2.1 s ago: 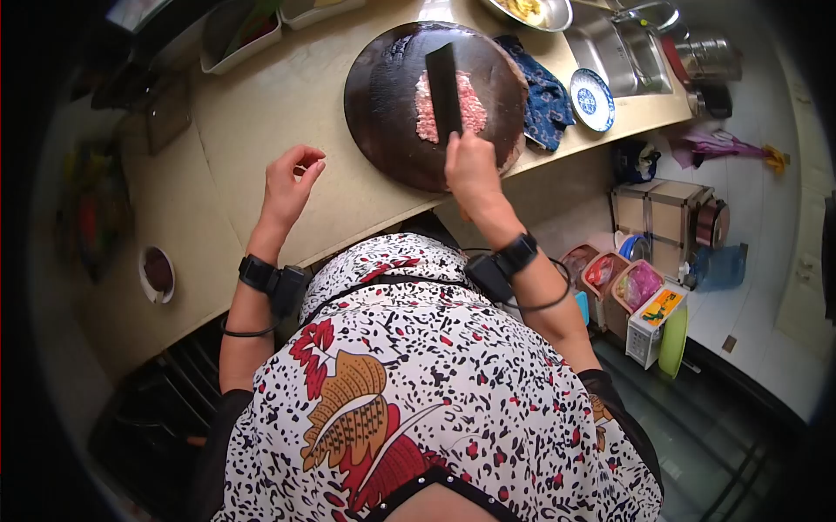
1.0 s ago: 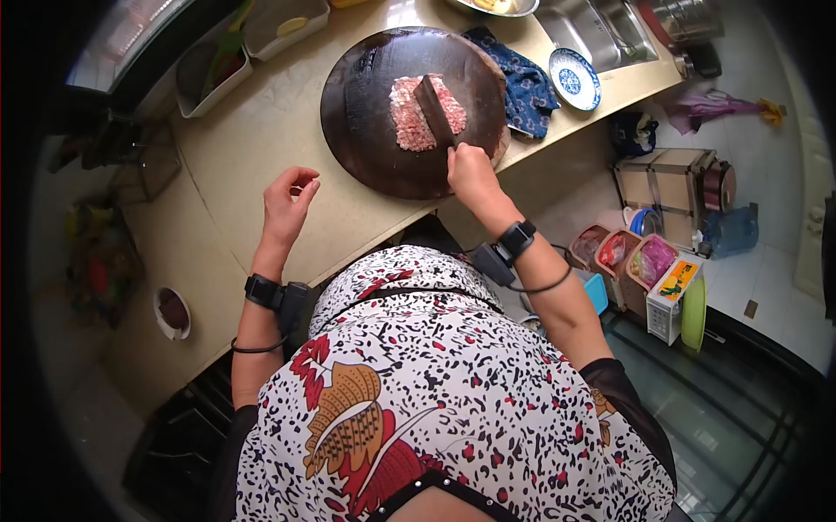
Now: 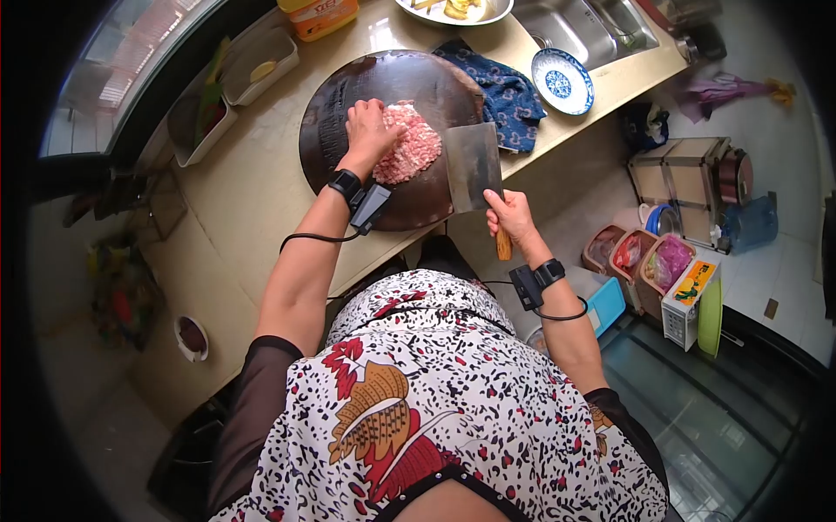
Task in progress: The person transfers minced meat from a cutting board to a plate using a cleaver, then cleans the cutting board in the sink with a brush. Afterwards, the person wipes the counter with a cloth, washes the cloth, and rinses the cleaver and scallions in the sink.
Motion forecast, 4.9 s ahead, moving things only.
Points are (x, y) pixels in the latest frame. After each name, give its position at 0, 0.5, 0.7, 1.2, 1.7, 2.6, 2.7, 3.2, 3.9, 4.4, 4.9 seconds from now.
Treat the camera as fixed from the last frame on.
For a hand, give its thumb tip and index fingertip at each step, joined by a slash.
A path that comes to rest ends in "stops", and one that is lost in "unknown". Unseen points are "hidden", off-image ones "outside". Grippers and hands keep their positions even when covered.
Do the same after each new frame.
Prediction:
cleaver with wooden handle: (474, 167) (431, 135) (394, 149) (427, 100) (391, 144) (461, 142) (474, 142) (441, 152) (423, 147) (427, 146) (423, 179)
pile of minced meat: (408, 144) (406, 141) (392, 161) (404, 137) (394, 161) (398, 154) (399, 156) (398, 157) (395, 164) (382, 164) (375, 151)
left hand: (400, 128)/(381, 105) (398, 162)/(402, 138) (380, 183)/(384, 158) (392, 130)/(385, 118) (332, 147)/(335, 135) (372, 129)/(370, 120) (380, 139)/(379, 130) (382, 168)/(380, 136) (395, 187)/(381, 137) (343, 177)/(343, 127) (387, 193)/(441, 168)
right hand: (486, 191)/(493, 208) (441, 167)/(451, 181) (427, 184)/(436, 186) (453, 134)/(462, 140) (441, 177)/(442, 174) (485, 178)/(487, 193) (494, 171)/(498, 190) (460, 181)/(467, 198) (441, 188)/(447, 211) (456, 205)/(457, 194) (460, 214)/(442, 200)

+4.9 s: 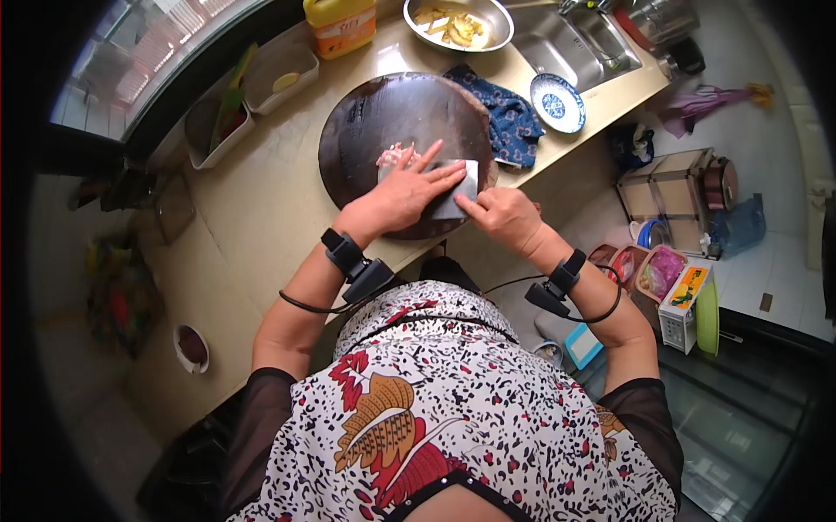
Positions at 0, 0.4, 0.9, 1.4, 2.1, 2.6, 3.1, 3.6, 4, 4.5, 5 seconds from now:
cleaver with wooden handle: (441, 185) (459, 151) (436, 127) (435, 127) (435, 127) (435, 127) (434, 126) (435, 124) (467, 142) (434, 166) (506, 139)
pile of minced meat: (397, 159) (408, 170) (408, 170) (408, 170) (408, 170) (408, 170) (409, 167) (419, 170) (409, 170) (406, 168) (493, 123)
blue and white patterned plate: (558, 103) (558, 103) (558, 103) (559, 103) (581, 52) (537, 121) stops
left hand: (413, 194)/(463, 171) (359, 174)/(386, 143) (413, 158)/(421, 149) (425, 145)/(410, 122) (407, 161)/(383, 134) (404, 188)/(371, 157) (410, 182)/(389, 138) (424, 193)/(415, 148) (403, 195)/(389, 155) (412, 185)/(389, 160) (508, 136)/(491, 105)
right hand: (479, 213)/(463, 200) (493, 190)/(487, 167) (473, 151)/(481, 149) (568, 119)/(554, 128) (600, 69)/(599, 77) (560, 131)/(559, 145) (485, 164)/(490, 143) (483, 153)/(475, 122) (498, 157)/(506, 168) (467, 181)/(477, 190) (535, 158)/(543, 168)

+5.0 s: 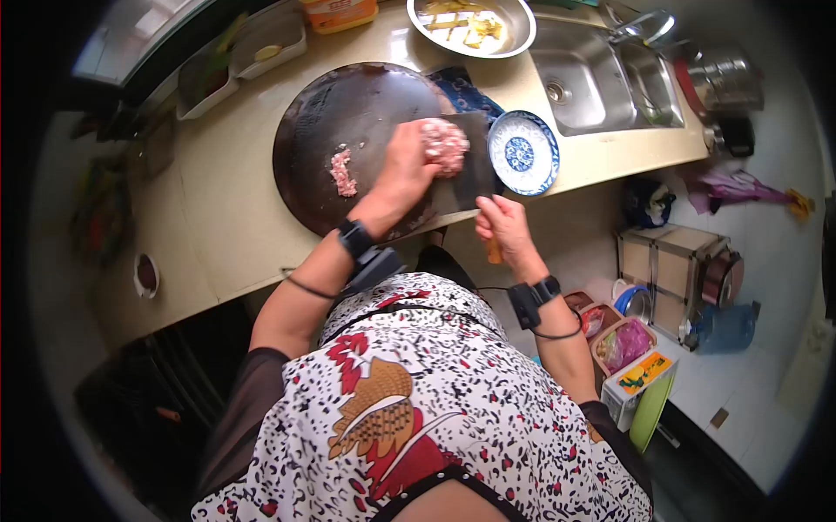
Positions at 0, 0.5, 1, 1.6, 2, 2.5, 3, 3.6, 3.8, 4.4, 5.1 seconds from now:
cleaver with wooden handle: (468, 164) (540, 164) (533, 171) (520, 161) (424, 133) (386, 154) (397, 147) (372, 174) (375, 181) (538, 147) (545, 164)
pile of minced meat: (443, 146) (522, 150) (515, 158) (509, 156) (504, 155) (504, 155) (504, 155) (504, 155) (504, 155) (504, 155) (527, 159)
left hand: (447, 167)/(436, 126) (511, 164)/(523, 139) (496, 175)/(522, 152) (414, 111)/(416, 102) (343, 156)/(355, 145) (318, 127)/(327, 110) (339, 181)/(345, 164) (347, 192)/(331, 173) (344, 188)/(332, 169) (343, 163)/(332, 140) (514, 168)/(545, 134)
right hand: (480, 198)/(486, 212) (549, 200)/(549, 211) (550, 208)/(553, 218) (536, 199)/(538, 210) (448, 160)/(453, 171) (408, 179)/(417, 188) (416, 174)/(423, 185) (392, 201)/(401, 210) (393, 205)/(401, 214) (540, 192)/(538, 204) (555, 201)/(554, 214)

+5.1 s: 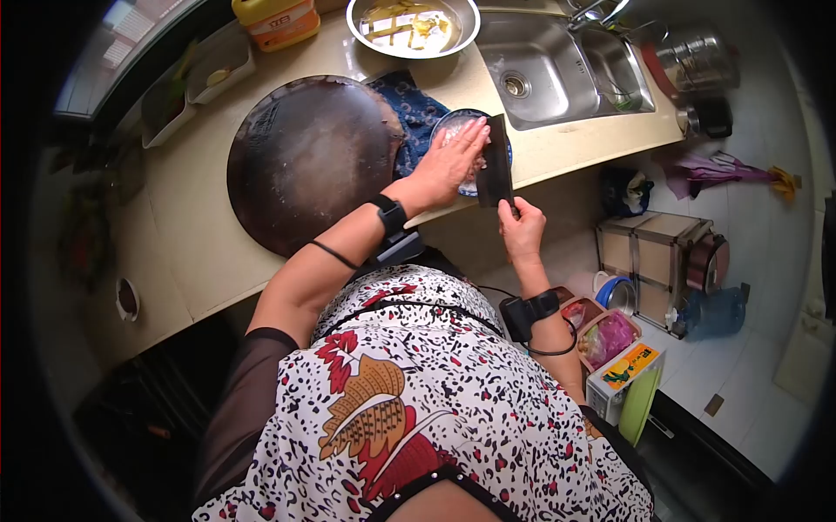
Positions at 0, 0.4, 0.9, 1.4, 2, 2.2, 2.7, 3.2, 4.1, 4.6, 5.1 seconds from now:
cleaver with wooden handle: (494, 162) (510, 155) (515, 159) (511, 164) (520, 186) (511, 193) (522, 175) (500, 179) (456, 126) (382, 129) (336, 132)
pile of minced meat: (465, 159) (478, 161) (487, 160) (487, 160) (487, 160) (483, 159) (473, 158) (459, 161) (211, 215) (185, 232) (178, 232)
blue and white patterned plate: (469, 151) (469, 151) (469, 151) (469, 151) (469, 151) (469, 151) (470, 152) (469, 150) (215, 198) (184, 220) (176, 222)
left hand: (456, 170)/(484, 131) (450, 177)/(471, 135) (453, 174)/(475, 134) (429, 146)/(457, 107) (436, 148)/(473, 132) (456, 155)/(493, 153) (446, 165)/(429, 163) (440, 170)/(438, 176) (219, 237)/(221, 240) (196, 246)/(197, 244) (183, 243)/(189, 244)
right hand: (502, 200)/(502, 214) (518, 191)/(517, 208) (524, 195)/(524, 211) (537, 208)/(539, 196) (552, 225)/(549, 209) (547, 228)/(542, 214) (543, 218)/(546, 207) (530, 212)/(532, 201) (480, 169)/(486, 179) (410, 170)/(418, 178) (357, 170)/(363, 180)

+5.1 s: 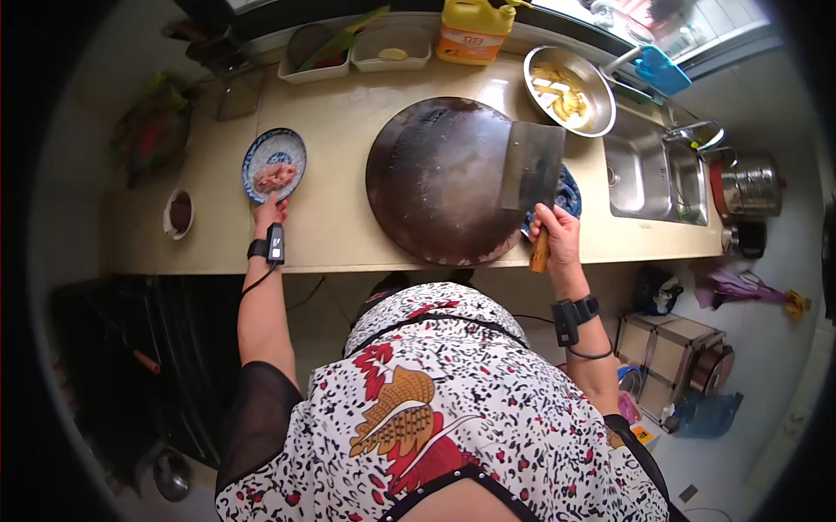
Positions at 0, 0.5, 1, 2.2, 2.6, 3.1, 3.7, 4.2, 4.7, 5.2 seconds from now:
cleaver with wooden handle: (533, 167) (541, 173) (559, 193) (536, 181) (522, 177) (504, 166) (489, 164) (538, 178) (593, 195) (626, 207)
left hand: (273, 190)/(279, 194) (323, 186)/(323, 192) (531, 177)/(533, 168) (426, 142)/(421, 143) (267, 167)/(266, 169) (270, 200)/(275, 183) (271, 197)/(283, 173) (319, 188)/(322, 163) (418, 191)/(424, 163) (491, 202)/(501, 176)
right hand: (539, 205)/(540, 214) (545, 209)/(543, 221) (565, 233)/(564, 244) (553, 222)/(553, 233) (537, 216)/(538, 226) (511, 211)/(508, 212) (506, 211)/(506, 190) (544, 225)/(555, 206) (589, 241)/(596, 223) (621, 245)/(626, 229)

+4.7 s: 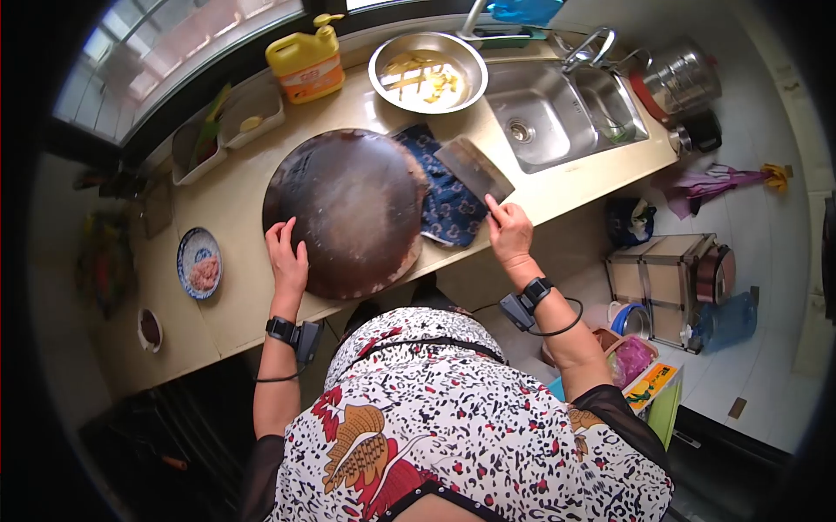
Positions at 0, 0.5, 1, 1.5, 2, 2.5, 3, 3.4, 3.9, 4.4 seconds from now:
cleaver with wooden handle: (474, 170) (523, 163) (555, 166) (613, 123) (599, 115) (590, 115) hidden hidden hidden hidden
left hand: (300, 244)/(293, 219) (361, 229)/(358, 201) (405, 208)/(408, 179) (438, 202)/(438, 173) (518, 176)/(513, 151) (513, 181)/(504, 161) (481, 188)/(460, 170) (487, 193)/(460, 177) (333, 259)/(312, 256) (266, 242)/(277, 264)
right hand: (491, 218)/(487, 197) (534, 205)/(532, 187) (564, 203)/(562, 187) (615, 150)/(616, 138) (610, 119)/(606, 116) (597, 123)/(595, 122) (600, 104)/(596, 94) (517, 148)/(505, 133) (457, 173)/(447, 164) (410, 177)/(420, 185)

